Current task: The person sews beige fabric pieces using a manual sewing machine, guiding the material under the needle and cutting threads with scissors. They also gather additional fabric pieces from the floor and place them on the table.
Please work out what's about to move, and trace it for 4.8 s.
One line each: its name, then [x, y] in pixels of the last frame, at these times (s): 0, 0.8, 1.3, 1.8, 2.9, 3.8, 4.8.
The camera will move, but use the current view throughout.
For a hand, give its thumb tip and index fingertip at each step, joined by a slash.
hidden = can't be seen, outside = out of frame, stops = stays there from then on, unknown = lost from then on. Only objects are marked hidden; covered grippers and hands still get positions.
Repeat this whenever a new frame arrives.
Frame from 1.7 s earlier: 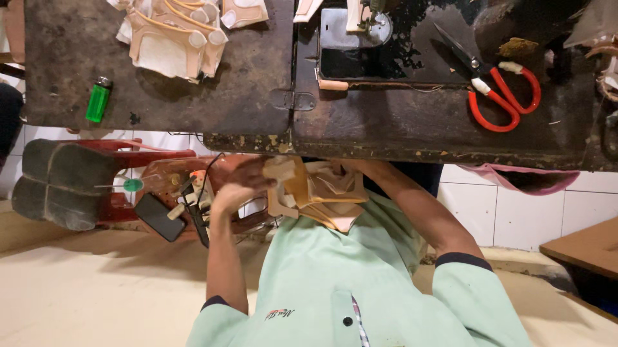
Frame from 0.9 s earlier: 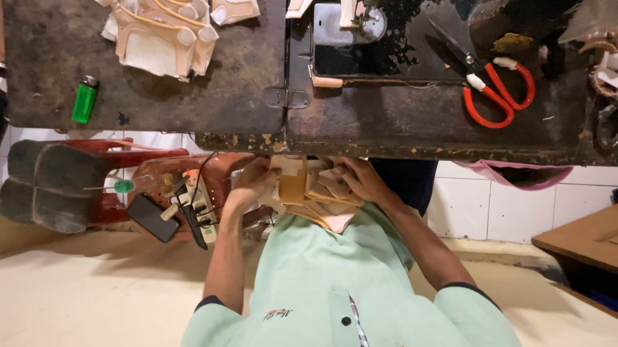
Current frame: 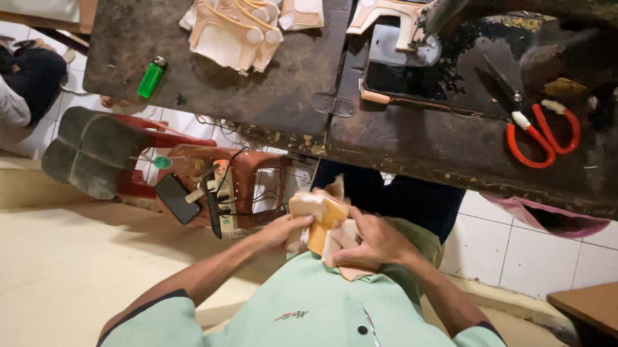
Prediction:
bunch of yellow and beige fabric pieces: [330, 229] [297, 44] outside outside [240, 55] stops
beige fabric piece with white lining: [304, 210] [127, 57] [115, 45] [242, 25] [204, 89] [191, 123] [433, 101]
stack of beige pieces with braided straps: [235, 33] [235, 33] [235, 33] outside outside stops
left hand: [311, 218]/[322, 218] [113, 43]/[150, 65] [109, 36]/[130, 34] [239, 50]/[229, 9] [213, 79]/[196, 56] [211, 117]/[214, 95] [418, 100]/[412, 92]
right hand: [339, 258]/[341, 214] [286, 77]/[286, 41] outside outside [254, 15]/outside [278, 26]/[278, 17] [442, 81]/[472, 50]

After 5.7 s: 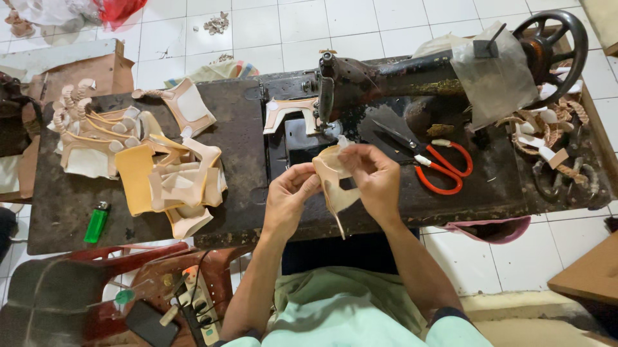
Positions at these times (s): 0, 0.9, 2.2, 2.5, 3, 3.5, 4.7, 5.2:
beige fabric piece with white lining: [336, 179] [325, 171] [333, 169] [334, 168] [339, 168] [342, 164] [346, 150] [346, 144]
black sewing machine handwheel: [550, 58] [550, 58] [550, 58] [550, 58] [550, 58] [550, 58] [550, 58] [545, 70]
left hand: [316, 177]/[320, 167] [312, 176]/[313, 166] [314, 177]/[314, 167] [313, 180]/[318, 170] [316, 170]/[310, 157] [320, 170]/[322, 159] [320, 161]/[322, 149] [317, 152]/[318, 146]
right hand: [342, 159]/[344, 153] [325, 179]/[327, 171] [317, 156]/[321, 145] [335, 165]/[329, 145] [340, 164]/[329, 152] [342, 136]/[349, 135] [433, 131]/[432, 119] [535, 67]/[550, 53]

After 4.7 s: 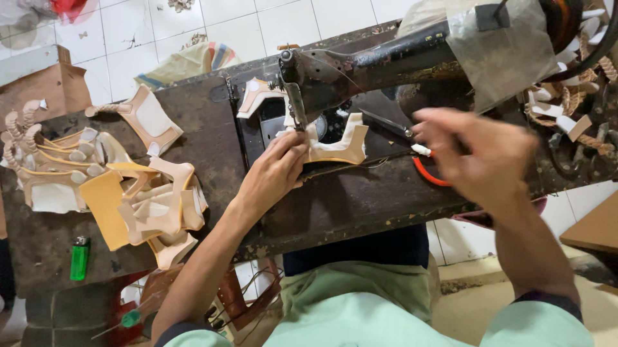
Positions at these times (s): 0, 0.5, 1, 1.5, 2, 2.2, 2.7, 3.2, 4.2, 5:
red-handled scissors: [415, 145] [415, 145] [415, 145] [356, 143] [372, 133] [373, 134] [382, 142] [382, 141] [386, 145] [389, 145]
bunch of yellow and beige fabric pieces: [145, 201] [145, 201] [145, 201] [145, 201] [145, 201] [145, 201] [145, 201] [145, 201] [190, 172] [183, 147]
beige fabric piece with white lining: [333, 145] [333, 137] [323, 129] stops
beige fabric piece with strap: [261, 96] [261, 96] [248, 83] [231, 65] [209, 42] [128, 68] [148, 105] [73, 62] hidden hidden
beige fabric piece with strap: [148, 120] [148, 120] [148, 120] [148, 120] [148, 120] [148, 120] [148, 120] [77, 72] hidden hidden
left hand: [305, 159]/[306, 146] [302, 149]/[301, 142] [287, 82]/[291, 71] [293, 79]/[288, 63] [215, 32]/[216, 28] [99, 45]/[97, 46] [144, 95]/[108, 91] [68, 55]/[80, 64] [168, 177]/[155, 175] [48, 153]/[22, 143]
right hand: [429, 121]/[428, 107] [553, 15]/outside [427, 161]/[433, 119] [353, 152]/[377, 126] [373, 129]/[389, 109] [371, 130]/[390, 108] [389, 142]/[397, 113] [389, 139]/[396, 112] [395, 149]/[407, 116] [396, 146]/[406, 120]

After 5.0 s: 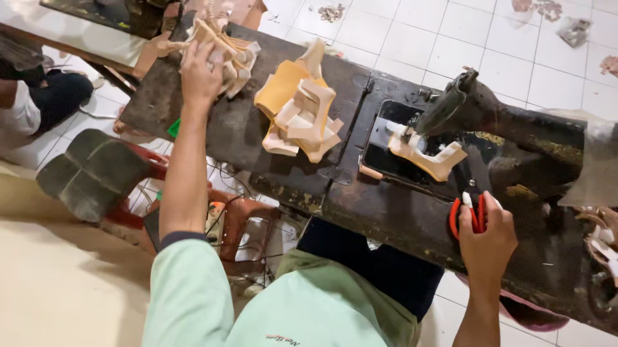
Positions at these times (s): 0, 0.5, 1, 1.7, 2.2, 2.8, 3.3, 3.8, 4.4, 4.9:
red-handled scissors: [469, 200] [480, 201] [513, 204] stops
beige fabric piece with white lining: [428, 158] [428, 158] [428, 160] [428, 150] [430, 152] [416, 168] [413, 166] [412, 169] [414, 169] [407, 173]
left hand: [222, 50]/[213, 34] [321, 152]/[321, 124] [400, 166]/[415, 150] [412, 158]/[419, 149] [423, 163]/[430, 153] [404, 187]/[417, 171] [404, 187]/[418, 170] [403, 186]/[416, 170] [394, 182]/[407, 168] [386, 177]/[404, 166]
right hand: [465, 208]/[487, 193] [473, 214]/[495, 202] [427, 185]/[457, 161] [423, 163]/[427, 152] [422, 168]/[426, 157] [440, 146]/[440, 141] [413, 157]/[417, 156] [432, 152]/[433, 159] [429, 153]/[429, 157] [422, 158]/[434, 179]

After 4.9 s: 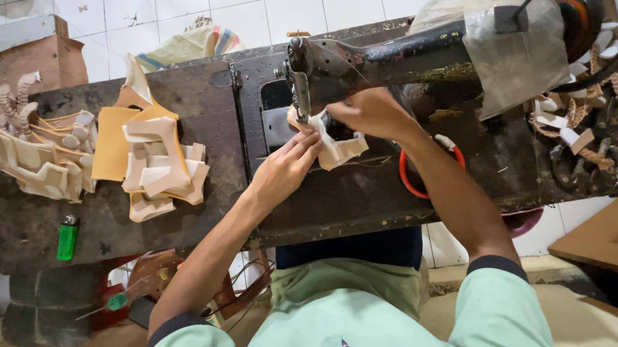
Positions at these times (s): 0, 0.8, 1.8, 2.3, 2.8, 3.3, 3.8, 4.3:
beige fabric piece with white lining: [328, 143] [325, 143] [320, 143] [317, 127] [318, 127] [320, 132] stops
left hand: [308, 161]/[318, 140] [307, 160]/[315, 141] [296, 155]/[303, 138] [301, 137]/[302, 124] [303, 165]/[309, 138] [310, 164]/[309, 151] [311, 161]/[312, 150] [305, 160]/[318, 140]
right hand: [338, 114]/[362, 127] [325, 117]/[330, 111] [325, 115]/[337, 117] [330, 149]/[331, 137] [343, 153]/[343, 147] [348, 151]/[343, 141] [352, 154]/[340, 146] [355, 150]/[340, 140]

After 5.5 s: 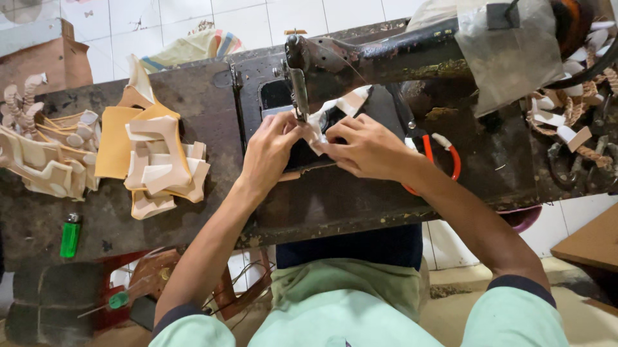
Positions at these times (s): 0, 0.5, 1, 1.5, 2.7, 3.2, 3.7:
beige fabric piece with white lining: [321, 123] [328, 115] [322, 115] [299, 112] [266, 115] [266, 92] [266, 88]
black sewing machine handwheel: [583, 25] [583, 25] [583, 25] [583, 25] [583, 25] [574, 13] [570, 8]
left hand: [292, 135]/[302, 128] [305, 136]/[299, 129] [301, 130]/[294, 105] [296, 138]/[290, 119] [306, 130]/[287, 121] [298, 125]/[287, 108] [255, 88]/[241, 79]
right hand: [336, 162]/[321, 150] [329, 156]/[314, 145] [335, 100]/[334, 102] [331, 103]/[336, 113] [389, 136]/[382, 111] unknown

